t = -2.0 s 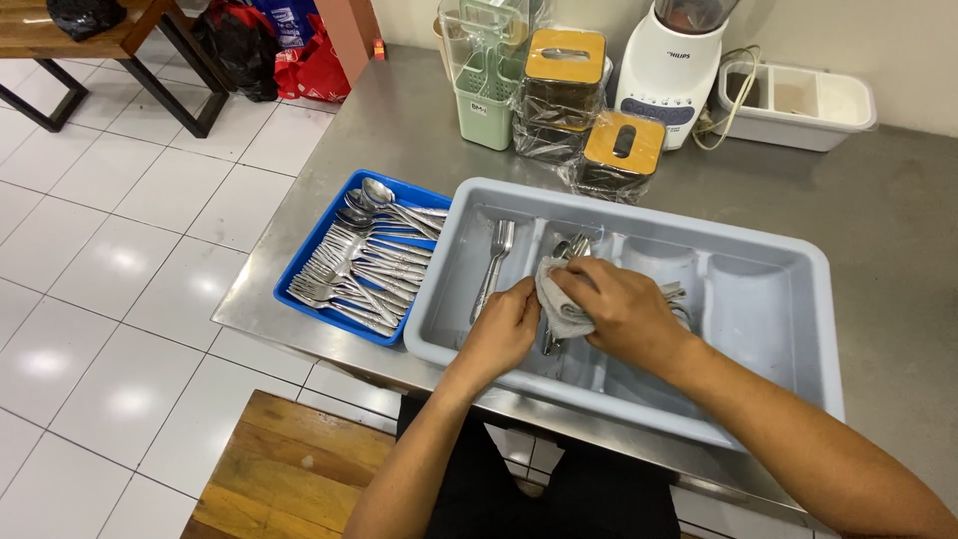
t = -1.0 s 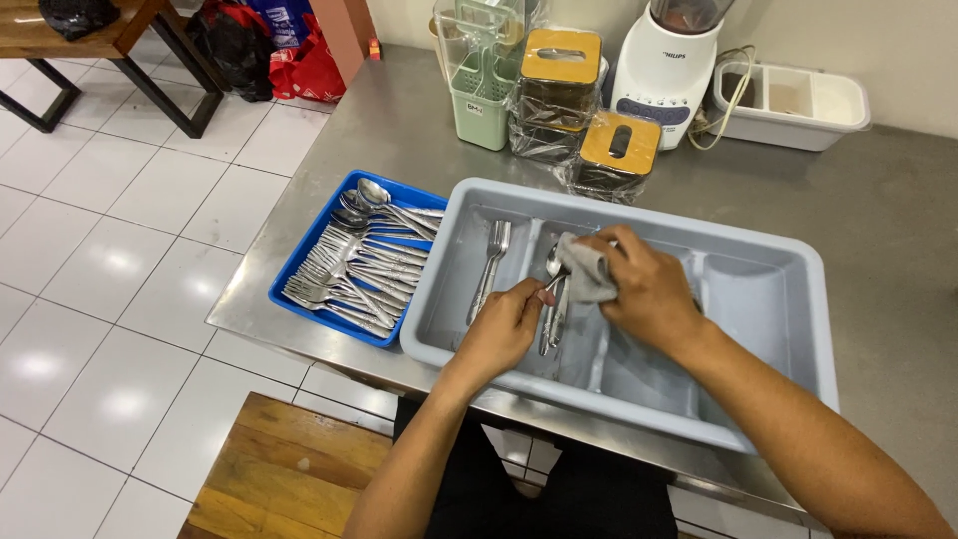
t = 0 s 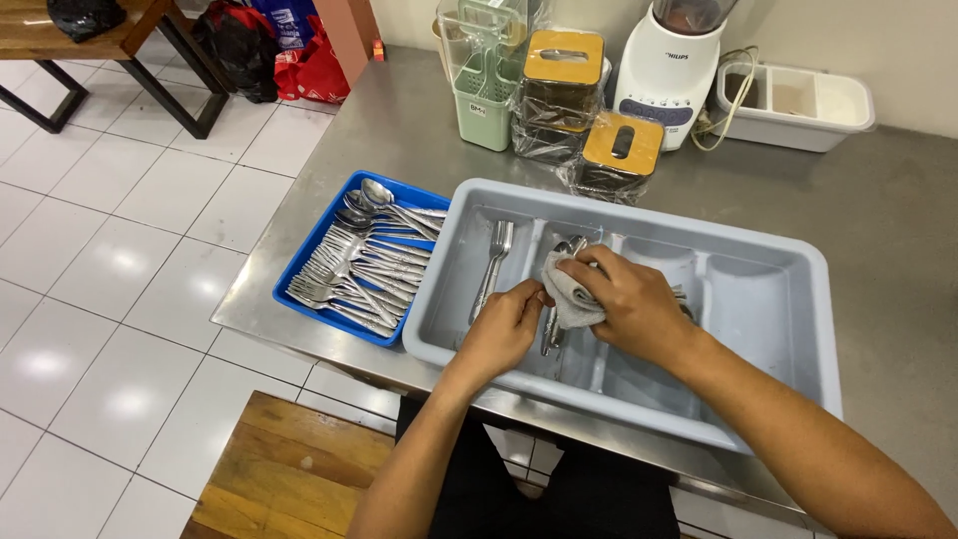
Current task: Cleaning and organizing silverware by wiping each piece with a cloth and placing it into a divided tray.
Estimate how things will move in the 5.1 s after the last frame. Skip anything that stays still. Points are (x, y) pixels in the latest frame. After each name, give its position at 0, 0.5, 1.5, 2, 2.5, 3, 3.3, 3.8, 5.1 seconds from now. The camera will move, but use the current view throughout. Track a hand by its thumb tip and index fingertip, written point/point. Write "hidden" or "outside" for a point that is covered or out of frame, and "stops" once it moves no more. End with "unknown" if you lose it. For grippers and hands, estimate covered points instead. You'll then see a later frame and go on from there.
grey cloth: (570, 292) (567, 299) (585, 278) (604, 258) (607, 258) (601, 261) (605, 259) (597, 265) (585, 270)
right hand: (596, 309)/(565, 267) (589, 313)/(559, 274) (600, 303)/(581, 258) (618, 280)/(604, 242) (625, 276)/(604, 236) (618, 284)/(603, 244) (620, 280)/(600, 237) (614, 287)/(594, 244) (607, 292)/(585, 244)

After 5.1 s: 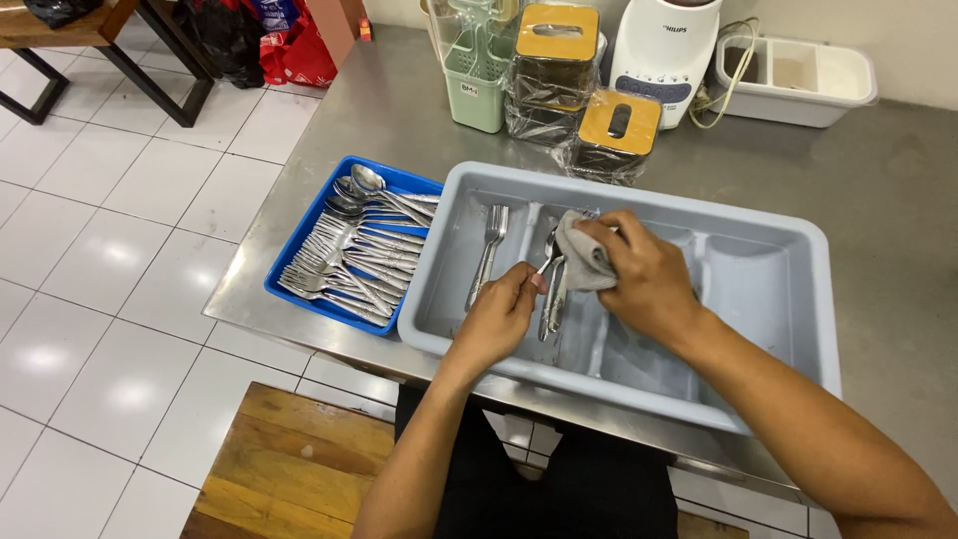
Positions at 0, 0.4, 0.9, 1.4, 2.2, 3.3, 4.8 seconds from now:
grey cloth: (584, 255) (578, 258) (574, 272) (563, 285) (600, 239) (572, 273) (580, 258)
right hand: (606, 276)/(584, 228) (601, 280)/(578, 236) (594, 286)/(570, 249) (588, 296)/(556, 264) (617, 260)/(604, 219) (594, 295)/(569, 252) (602, 281)/(582, 241)

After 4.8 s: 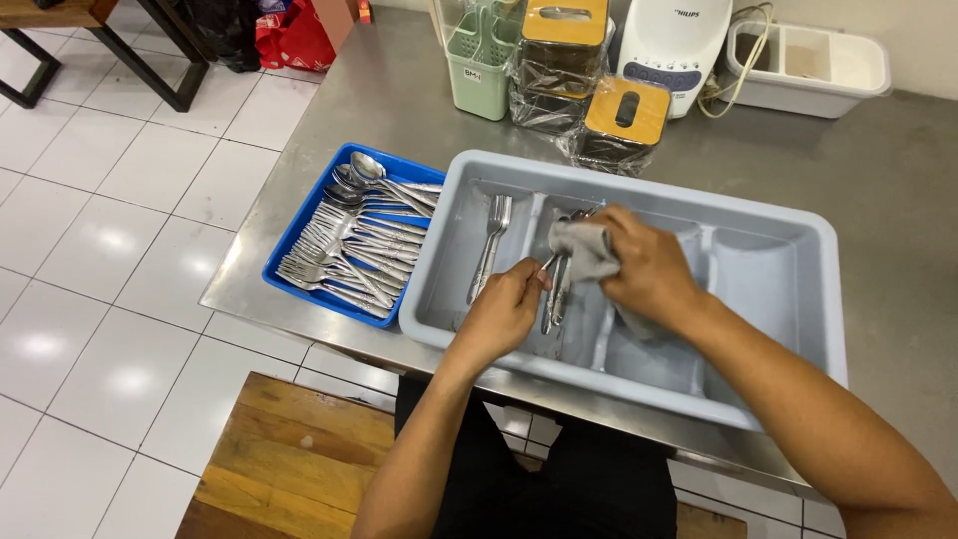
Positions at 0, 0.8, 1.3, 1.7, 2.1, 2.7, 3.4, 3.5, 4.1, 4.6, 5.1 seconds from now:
grey cloth: (585, 250) (575, 269) (638, 216) (571, 275) (594, 245) (572, 268) (612, 224) (617, 222) (598, 243) stops
steel fork: (548, 262) (546, 266) (545, 244) (559, 242) (551, 258) (546, 266) (547, 260) (540, 244) (493, 237) (486, 239) (487, 245)
left hand: (539, 281)/(548, 295) (536, 277)/(548, 291) (527, 272)/(542, 286) (537, 273)/(551, 281) (538, 281)/(553, 285) (534, 276)/(547, 281) (531, 281)/(545, 287) (524, 275)/(540, 278) (483, 263)/(473, 242) (481, 266)/(478, 224) (339, 267)/(350, 248)
right hand: (607, 274)/(588, 233) (596, 288)/(576, 248) (650, 232)/(639, 185) (588, 289)/(563, 250) (612, 271)/(592, 228) (596, 287)/(573, 246) (634, 249)/(622, 207) (638, 249)/(629, 207) (625, 272)/(607, 223) (623, 268)/(601, 225) (620, 267)/(594, 229)

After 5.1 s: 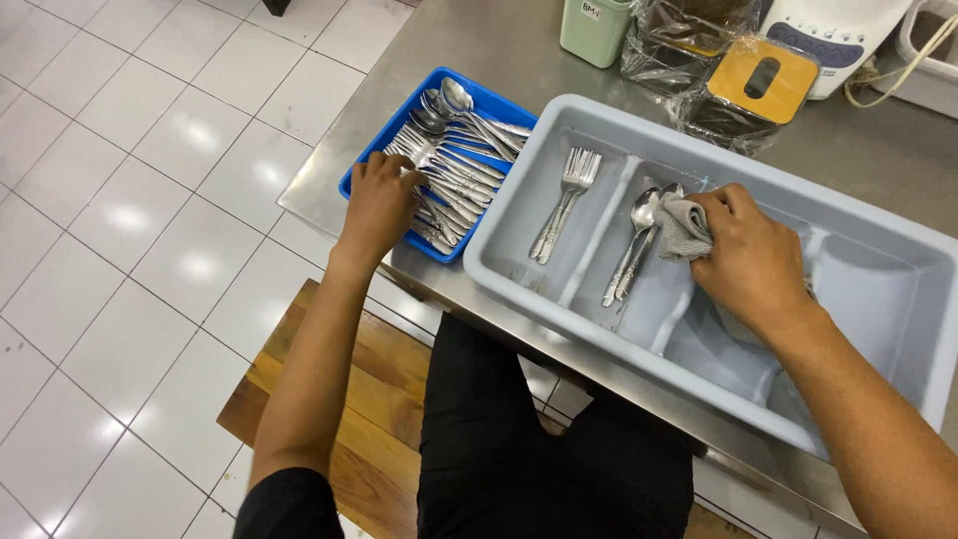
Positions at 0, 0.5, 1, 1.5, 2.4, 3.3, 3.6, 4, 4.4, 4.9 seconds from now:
grey cloth: (683, 228) (681, 229) (680, 228) (678, 230) (722, 266) stops
steel fork: hidden hidden hidden (506, 125) (655, 223) (634, 245) (633, 237) (636, 230) stops
left hand: (410, 194)/(424, 177) (411, 208)/(428, 186) (406, 196)/(424, 185) (473, 162)/(479, 160) (642, 224)/(624, 235) (648, 257)/(602, 263) (642, 246)/(604, 253) (643, 244)/(603, 255) (639, 241)/(603, 256) (616, 232)/(596, 261)
right hand: (705, 252)/(688, 206) (708, 260)/(691, 205) (706, 261)/(686, 206) (702, 258)/(685, 207) (708, 222)/(709, 191) (696, 213)/(701, 204) (693, 214)/(697, 205) (691, 217)/(692, 208) (692, 219)/(693, 207) (701, 211)/(702, 201)

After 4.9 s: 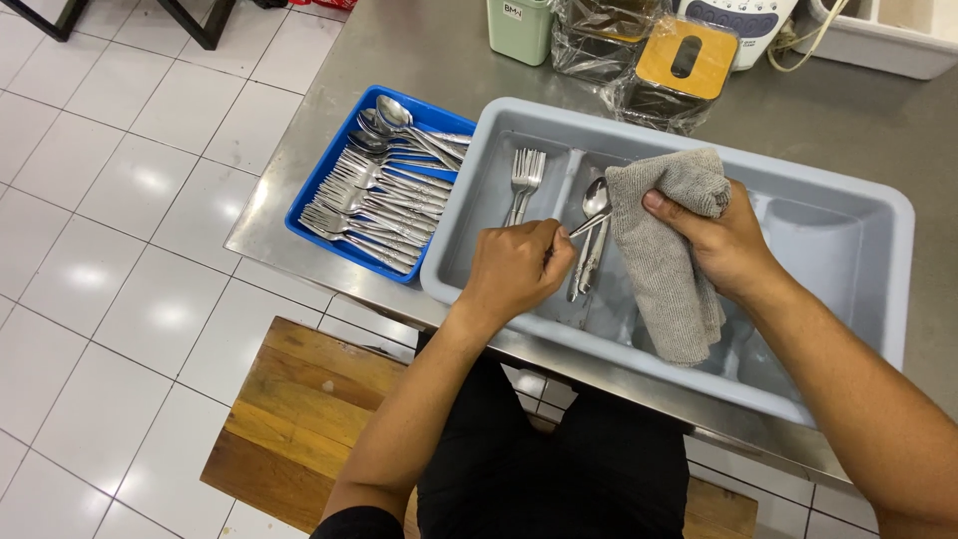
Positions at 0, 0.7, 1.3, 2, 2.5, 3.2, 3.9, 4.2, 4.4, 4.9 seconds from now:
grey cloth: (666, 252) (662, 251) (663, 253) (640, 215) (609, 236) (601, 247) (597, 256) (641, 211) (604, 248) (638, 212)
steel fork: (587, 226) (579, 229) (583, 231) (577, 225) (567, 227) (567, 234) (569, 231) (579, 223) (566, 234) (577, 224)
left hand: (564, 230)/(550, 261) (549, 207)/(533, 258) (596, 247)/(554, 257) (565, 241)/(554, 248) (556, 239)/(550, 244) (560, 238)/(553, 246) (553, 242)/(549, 249) stops
right hand: (642, 198)/(642, 187) (635, 201)/(640, 194) (636, 202)/(639, 192) (647, 223)/(631, 180) (636, 251)/(600, 204) (618, 261)/(603, 220) (618, 274)/(591, 231) (657, 231)/(638, 179) (622, 267)/(597, 227) (658, 235)/(647, 188)

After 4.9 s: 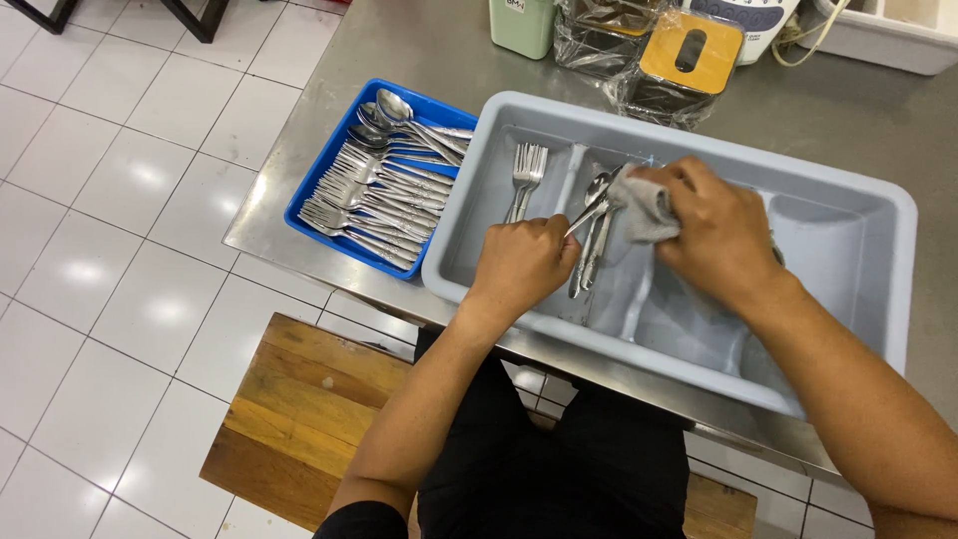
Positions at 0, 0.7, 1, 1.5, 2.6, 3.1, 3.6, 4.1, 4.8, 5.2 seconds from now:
grey cloth: (642, 208) (633, 219) (636, 214) (649, 206) (636, 215) (604, 254) (595, 264) (603, 253) (603, 247) (589, 263)
steel fork: (581, 220) (579, 223) (579, 222) (583, 221) (580, 223) (595, 206) stops
left hand: (560, 242)/(554, 248) (561, 241)/(555, 251) (560, 241)/(554, 249) (561, 241)/(555, 251) (561, 241)/(555, 250) (555, 244)/(554, 249) (551, 249)/(555, 248) (557, 245)/(554, 250) (560, 243)/(555, 247) (550, 246)/(565, 213)
right hand: (662, 231)/(651, 184) (657, 242)/(640, 193) (656, 240)/(636, 190) (669, 228)/(647, 174) (657, 232)/(639, 189) (628, 271)/(598, 225) (622, 278)/(585, 231) (625, 271)/(595, 223) (623, 260)/(600, 218) (608, 272)/(582, 232)

